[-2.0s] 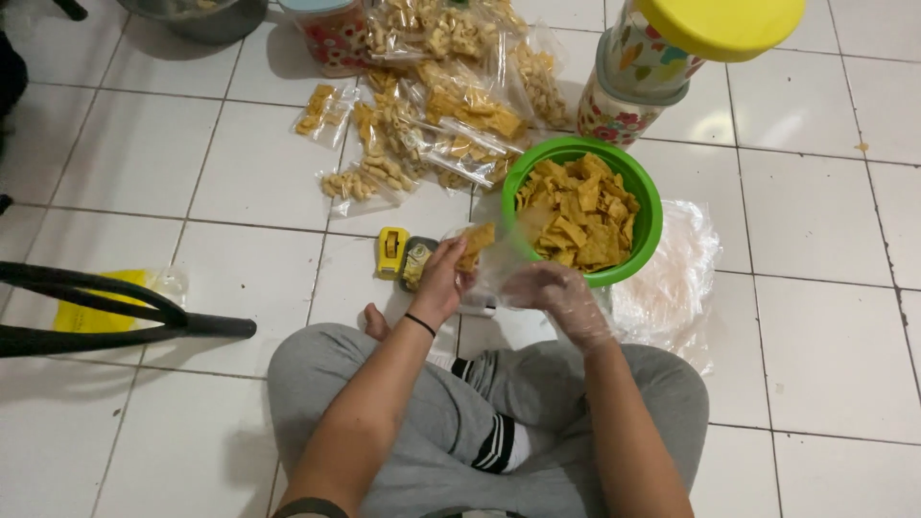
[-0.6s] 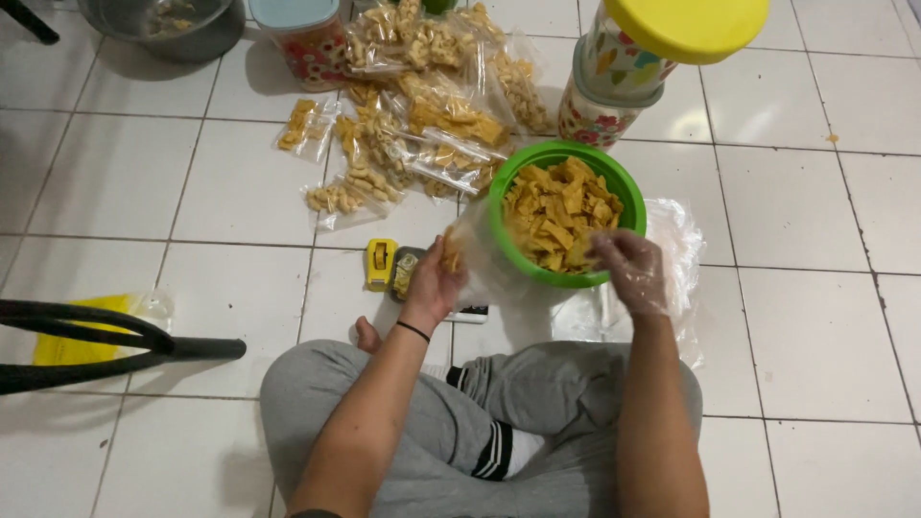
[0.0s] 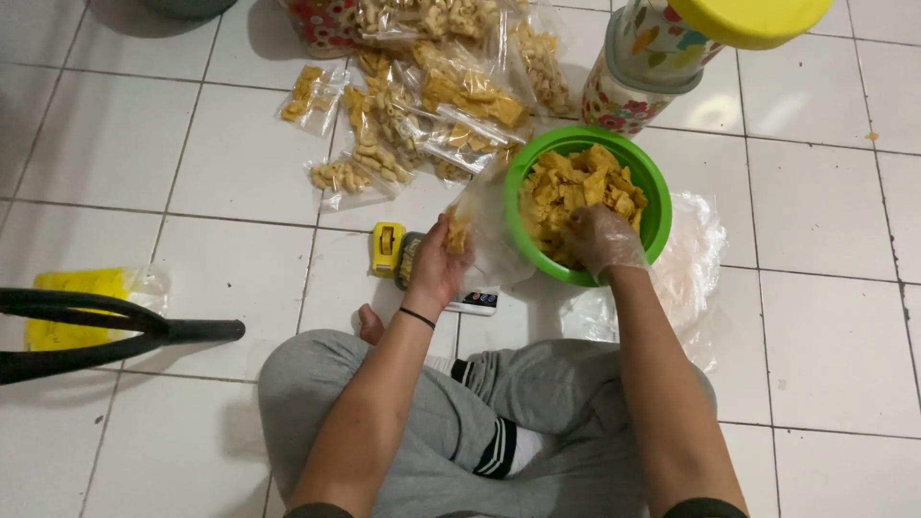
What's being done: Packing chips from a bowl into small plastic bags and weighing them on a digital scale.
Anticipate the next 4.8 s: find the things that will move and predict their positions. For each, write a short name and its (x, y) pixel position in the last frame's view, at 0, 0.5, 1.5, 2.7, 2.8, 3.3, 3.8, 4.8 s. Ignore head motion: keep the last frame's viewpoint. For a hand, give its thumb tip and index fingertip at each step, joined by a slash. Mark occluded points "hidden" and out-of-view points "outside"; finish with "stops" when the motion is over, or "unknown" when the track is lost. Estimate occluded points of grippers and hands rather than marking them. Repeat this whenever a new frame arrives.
clear plastic bag with chips: (489, 230) (491, 232) (491, 238) (490, 238) (492, 235) (490, 236) (493, 237) (469, 230)
yellow chip: hidden hidden hidden hidden hidden (592, 201) (544, 217) hidden
left hand: (444, 214)/(451, 223) (444, 215)/(451, 226) (446, 214)/(451, 225) (447, 214)/(452, 225) (447, 214)/(452, 226) (447, 215)/(449, 227) (451, 219)/(458, 227) (427, 234)/(441, 248)
right hand: (564, 232)/(573, 226) (567, 228)/(570, 223) (551, 231)/(554, 220) (534, 227)/(541, 225) (536, 222)/(541, 223) (567, 215)/(581, 204) (541, 242)/(541, 220) (505, 195)/(508, 194)

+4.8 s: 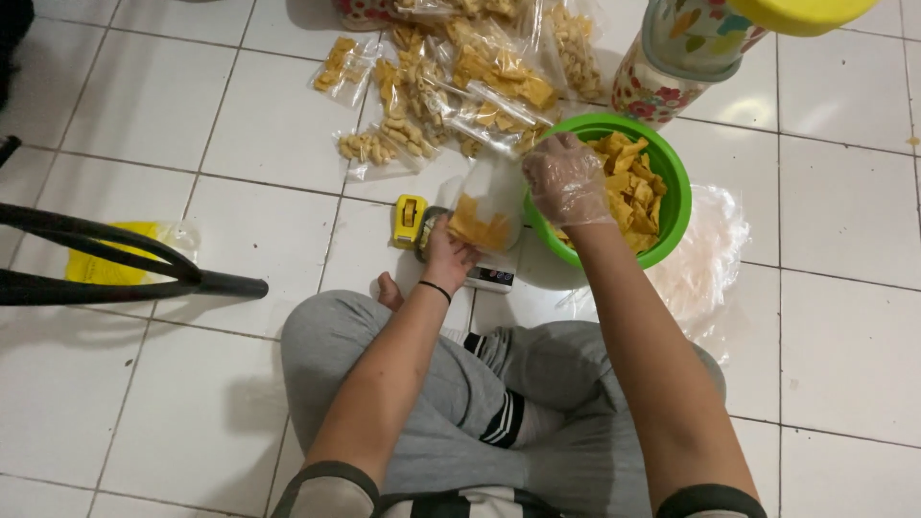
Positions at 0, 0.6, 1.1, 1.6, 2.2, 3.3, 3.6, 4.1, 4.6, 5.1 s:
clear plastic bag with chips: (486, 209) (482, 199) (480, 198) (480, 198) (478, 214) (520, 236) (518, 231) (526, 228) (460, 157) (397, 123)
left hand: (445, 211)/(458, 226) (438, 189)/(444, 194) (438, 195)/(439, 200) (441, 195)/(444, 199) (449, 203)/(448, 204) (497, 209)/(504, 222) (475, 190)/(505, 213) (495, 210)/(508, 219) (424, 166)/(440, 165) (349, 133)/(370, 130)
right hand: (526, 173)/(529, 172) (531, 243)/(531, 237) (572, 234)/(575, 223) (559, 233)/(561, 225) (501, 205)/(504, 200) (533, 236)/(541, 232) (530, 238)/(537, 233) (549, 231)/(557, 230) (530, 248)/(533, 244) (469, 241)/(466, 236)

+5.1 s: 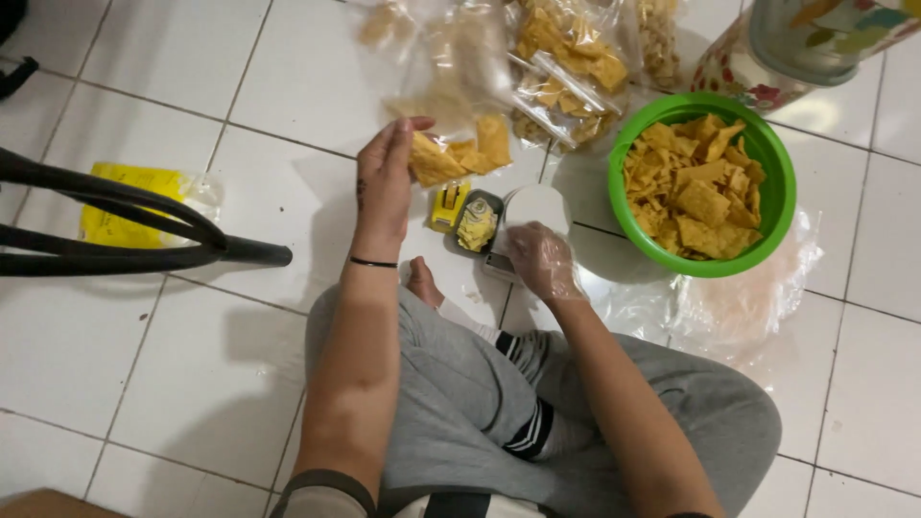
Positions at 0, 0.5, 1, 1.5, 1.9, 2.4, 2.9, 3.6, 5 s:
left hand: (402, 122)/(425, 119) (404, 119)/(427, 120) (409, 119)/(434, 122) (416, 122)/(439, 125) (418, 123)/(441, 124) (420, 122)/(442, 125) (429, 133)/(448, 133) (423, 127)/(445, 129) (427, 125)/(446, 127)
right hand: (510, 244)/(508, 237) (483, 220)/(483, 210) (489, 216)/(485, 208) (481, 215)/(487, 208) (487, 215)/(480, 209) (490, 215)/(484, 205) (486, 219)/(485, 215) (496, 202)/(494, 199) (496, 207)/(496, 196)

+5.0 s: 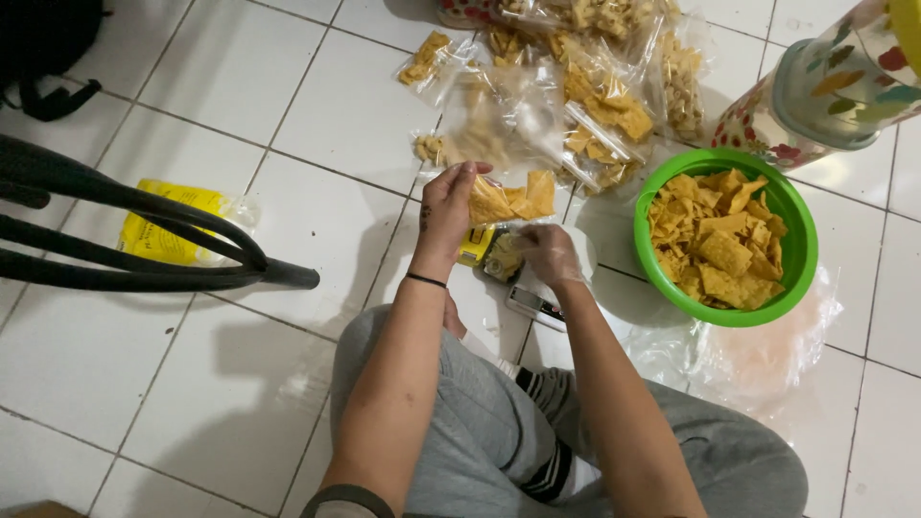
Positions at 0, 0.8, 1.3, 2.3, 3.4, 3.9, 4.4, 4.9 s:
clear plastic bag with chips: (508, 161) (574, 273) (580, 282) (572, 297) (575, 301) (566, 305) (574, 301) (584, 285)
small round sticker label: hidden (644, 230) (636, 264) hidden hidden hidden hidden hidden
left hand: (467, 164)/(483, 167) (541, 257)/(546, 267) (549, 265)/(553, 276) (560, 283)/(553, 310) (577, 262)/(564, 301) (585, 276)/(559, 304) (586, 261)/(566, 289) (578, 238)/(555, 245)
right hand: (518, 243)/(518, 233) (650, 236)/(662, 228) (637, 269)/(649, 268) (577, 322)/(586, 331) (607, 298)/(616, 307) (580, 288)/(590, 300) (582, 298)/(584, 292) (599, 286)/(605, 277)

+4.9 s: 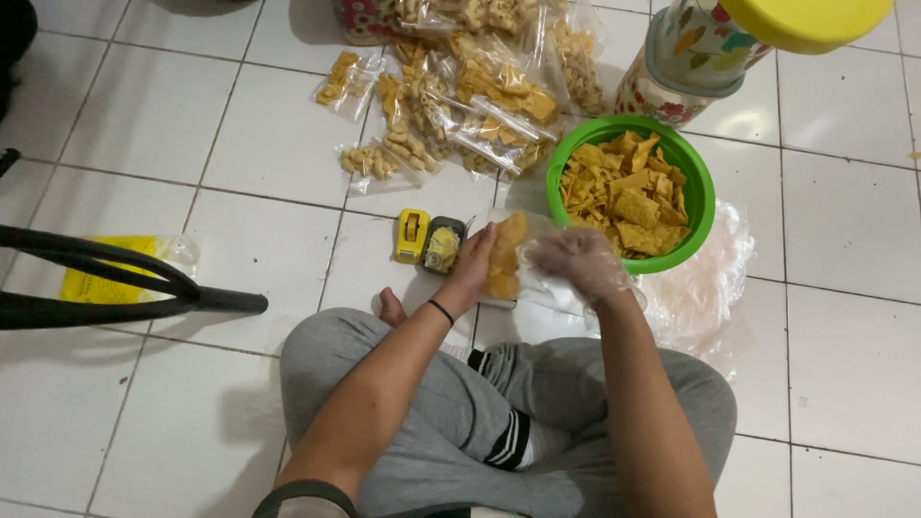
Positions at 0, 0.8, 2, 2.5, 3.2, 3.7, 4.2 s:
left hand: (502, 213)/(493, 226) (511, 225)/(516, 244) (500, 219)/(507, 242) (483, 213)/(490, 223) (490, 245)/(505, 266) (497, 234)/(504, 242) (489, 236)/(491, 241)
right hand: (527, 253)/(535, 245) (515, 254)/(528, 261) (608, 202)/(594, 217) (513, 251)/(510, 247) (575, 248)/(567, 252) (558, 261)/(550, 264) (563, 262)/(565, 270)

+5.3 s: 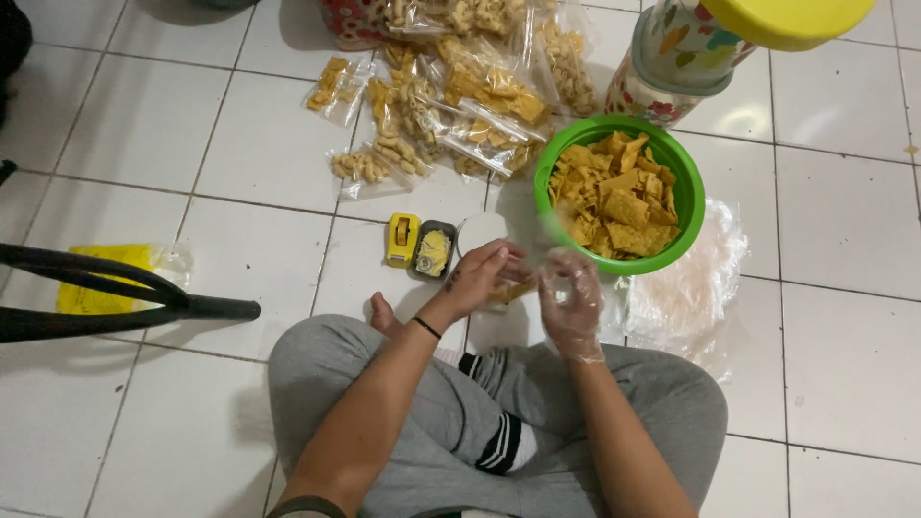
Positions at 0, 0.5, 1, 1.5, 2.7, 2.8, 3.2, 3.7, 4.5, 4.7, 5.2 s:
clear plastic bag with chips: (521, 276) (522, 286) (518, 298) (519, 304) (516, 285) (519, 275) (517, 285) stops
left hand: (505, 248)/(524, 253) (501, 255)/(512, 259) (504, 257)/(511, 256) (499, 262)/(512, 255) (496, 255)/(500, 252) (491, 252)/(495, 248) (493, 254)/(500, 248) (495, 266)/(501, 257) (487, 260)/(497, 255) (481, 261)/(497, 256) (491, 259)/(495, 252)
right hand: (537, 270)/(553, 255) (560, 277)/(563, 264) (569, 274)/(568, 262) (564, 282)/(563, 264) (567, 272)/(568, 266) (568, 271)/(570, 261) (563, 276)/(563, 264) stops

